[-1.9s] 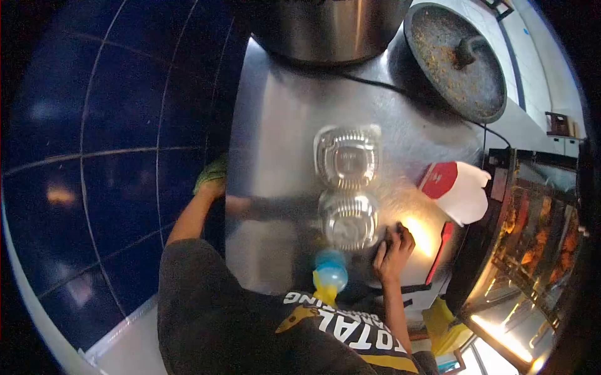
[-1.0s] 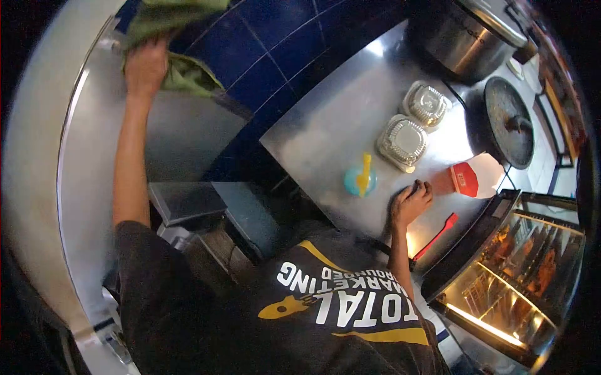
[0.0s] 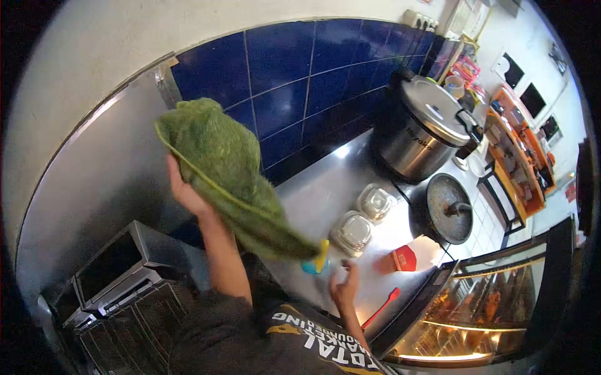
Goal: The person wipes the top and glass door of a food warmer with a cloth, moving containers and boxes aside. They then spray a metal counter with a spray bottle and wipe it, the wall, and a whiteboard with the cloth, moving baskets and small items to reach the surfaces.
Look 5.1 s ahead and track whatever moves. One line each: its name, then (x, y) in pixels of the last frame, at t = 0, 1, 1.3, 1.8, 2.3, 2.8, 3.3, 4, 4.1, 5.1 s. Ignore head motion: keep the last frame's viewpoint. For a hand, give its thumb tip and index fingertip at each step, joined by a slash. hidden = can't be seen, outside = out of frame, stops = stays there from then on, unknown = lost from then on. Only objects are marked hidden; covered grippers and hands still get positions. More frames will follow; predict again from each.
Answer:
green cloth: (225, 173) (237, 216) (282, 235) (302, 224) stops
blue spray bottle with yellow trigger: (316, 262) (330, 280) (351, 295) stops
stack of clear plastic clamshell containers: (363, 219) (363, 219) (363, 219) (369, 219) (376, 217) (403, 219) (421, 228) (569, 205) hidden hidden
left hand: (169, 158)/(184, 138) (225, 195)/(243, 183) (299, 210)/(295, 202) (370, 252)/(366, 214) (375, 225)/(378, 223) (395, 238)/(400, 227) (418, 262)/(420, 242) (568, 244)/(559, 208) unknown
right hand: (336, 271)/(345, 261) (331, 284)/(347, 268) (354, 302)/(375, 287) (408, 273)/(409, 274) unknown

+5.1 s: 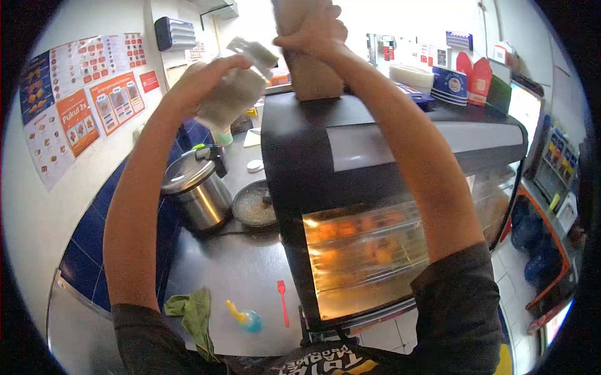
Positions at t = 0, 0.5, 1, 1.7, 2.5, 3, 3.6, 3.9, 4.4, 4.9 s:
green cloth: (193, 315) (193, 315) (193, 315) (193, 312) (207, 293) (237, 252) (237, 259) (238, 254) (241, 243) (254, 253)
blue spray bottle with yellow trigger: (246, 320) (246, 320) (246, 320) (246, 320) (261, 282) (254, 286) stops
stack of clear plastic clamshell containers: (235, 86) (298, 86) (299, 91) hidden hidden hidden hidden hidden hidden hidden
tall stack of brown cardboard trays: (310, 49) (348, 52) (361, 66) hidden hidden hidden hidden hidden hidden hidden
black power cable: (235, 233) (235, 233) (235, 233) (235, 233) (235, 233) (235, 233) (242, 228) (244, 232) (235, 221) (247, 217)
left hand: (240, 62)/(239, 71) (330, 68)/(304, 60) (235, 91)/(245, 69) (199, 318)/(187, 305) (213, 298)/(203, 285) (243, 251)/(239, 240) (244, 257)/(232, 247) (247, 248)/(237, 240) (239, 223)/(233, 219) (245, 231)/(244, 226)
right hand: (279, 41)/outside (315, 39)/outside (370, 40)/(373, 6) (257, 329)/(255, 318) (252, 272)/(258, 268) (246, 283)/(255, 267) (278, 237)/(281, 229) (272, 231)/(276, 227) (269, 220)/(272, 217) (269, 217)/(273, 215)

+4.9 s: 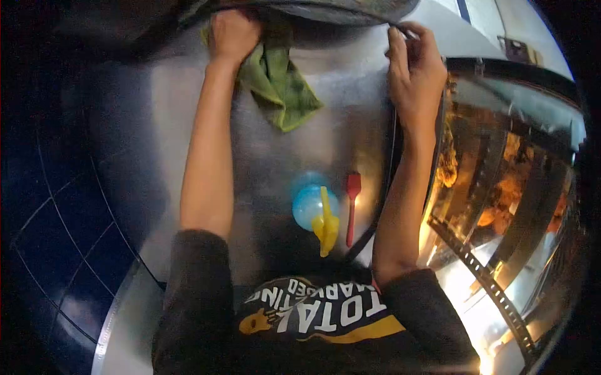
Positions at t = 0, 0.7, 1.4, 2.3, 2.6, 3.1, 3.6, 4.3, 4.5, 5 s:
green cloth: (270, 70) (297, 126) (307, 117) (250, 95) (249, 109) (161, 98) (331, 91) (244, 213) (302, 214) (175, 243)
blue spray bottle with yellow trigger: (317, 212) (317, 212) (317, 212) (317, 212) (317, 212) (317, 212) (317, 212) (319, 212) (306, 195) (296, 178)
black power cable: (315, 6) hidden hidden outside outside outside (285, 19) (370, 104) stops
red silicone brush: (352, 207) (352, 207) (352, 207) (352, 207) (352, 207) (352, 207) (352, 207) (352, 207) (352, 207) (352, 188)
left hand: (251, 18)/(247, 5) (315, 68)/(308, 65) (295, 62)/(289, 52) (208, 49)/(210, 31) (217, 79)/(218, 64) (126, 101)/(118, 94) (340, 77)/(331, 65) (258, 246)/(233, 227) (297, 254)/(287, 237) (193, 262)/(175, 261)
right hand: (392, 33)/(399, 27) (403, 16)/(407, 20) (398, 11)/(403, 19) (389, 16)/(395, 14) (389, 18)/(396, 16) (384, 14)/(392, 13) (364, 28)/(375, 25) (333, 236)/(344, 204) (311, 223)/(324, 191) (350, 210)/(358, 196)

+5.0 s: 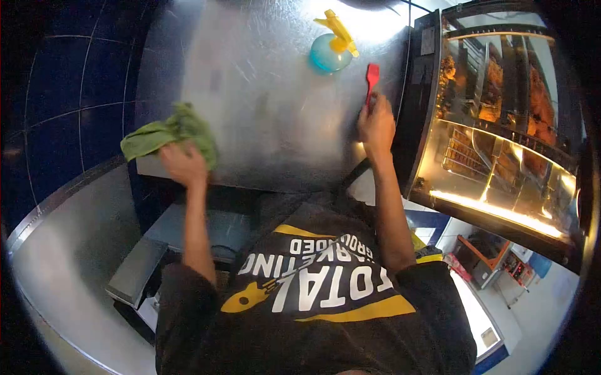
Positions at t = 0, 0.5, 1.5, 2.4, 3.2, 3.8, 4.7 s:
green cloth: (174, 136) (271, 88) (318, 154) (219, 164) (169, 12) outside (272, 43)
left hand: (189, 143)/(169, 138) (262, 130)/(262, 109) (349, 167)/(329, 158) (242, 166)/(218, 173) (185, 5)/(162, 6) outside (295, 84)/(282, 53)
right hand: (366, 109)/(375, 97) (348, 157)/(353, 154) (414, 249)/(405, 238) (390, 244)/(382, 228) (334, 174)/(333, 162) (332, 171)/(332, 155) (333, 167)/(335, 151)

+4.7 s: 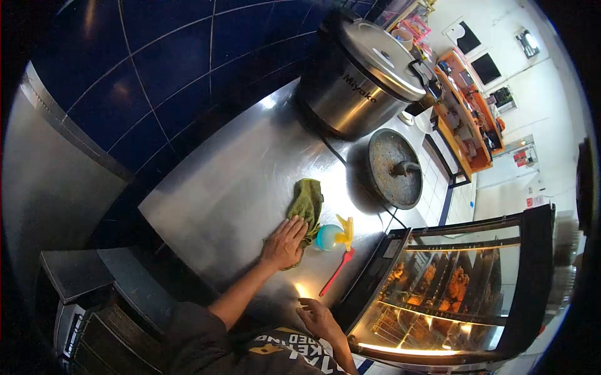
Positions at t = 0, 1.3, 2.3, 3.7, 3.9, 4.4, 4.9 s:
green cloth: (303, 211) (295, 195) (301, 202) hidden hidden hidden hidden
blue spray bottle with yellow trigger: (333, 236) (333, 236) (315, 267) outside outside outside outside
left hand: (300, 246)/(305, 222) (301, 225)/(298, 203) (300, 228)/(301, 207) (405, 327)/(413, 319) (407, 331)/(415, 324) (416, 337)/(421, 330) (410, 355)/(413, 349)
right hand: (300, 309)/(303, 299) (323, 286)/(326, 278) (330, 273)/(336, 270) outside outside outside outside

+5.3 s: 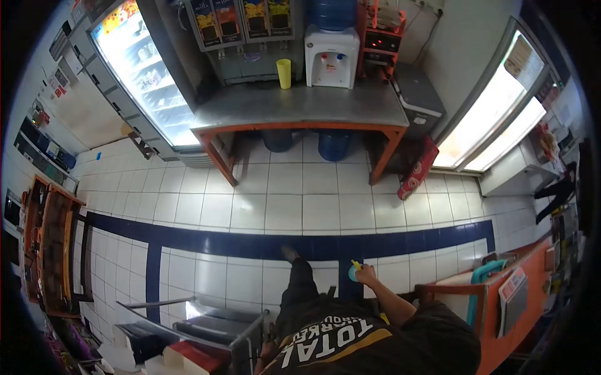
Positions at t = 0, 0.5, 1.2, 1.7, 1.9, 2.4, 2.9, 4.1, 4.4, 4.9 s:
green cloth: hidden (235, 244) (233, 212) (198, 250) (168, 236) (153, 259) (133, 282) (107, 313) (96, 335) (89, 335)
blue spray bottle with yellow trigger: (356, 272) (334, 199) (270, 163) (238, 175) (217, 179) (144, 193) (118, 215) (88, 271) (83, 280) (77, 294)
left hand: (272, 338)/(268, 333) (242, 238)/(239, 235) (235, 214)/(230, 217) (197, 242)/(202, 246) (165, 232)/(169, 233) (149, 259)/(154, 263) (129, 279)/(135, 284) (103, 311)/(108, 317) (94, 333)/(98, 335) (87, 334)/(90, 335)
right hand: (356, 272)/(361, 268) (332, 197)/(337, 194) (267, 162)/(270, 158) (236, 174)/(241, 175) (216, 182)/(220, 181) (142, 192)/(144, 191) (116, 217)/(119, 214) (87, 271)/(87, 268) (88, 275)/(89, 271) (76, 295)/(77, 292)

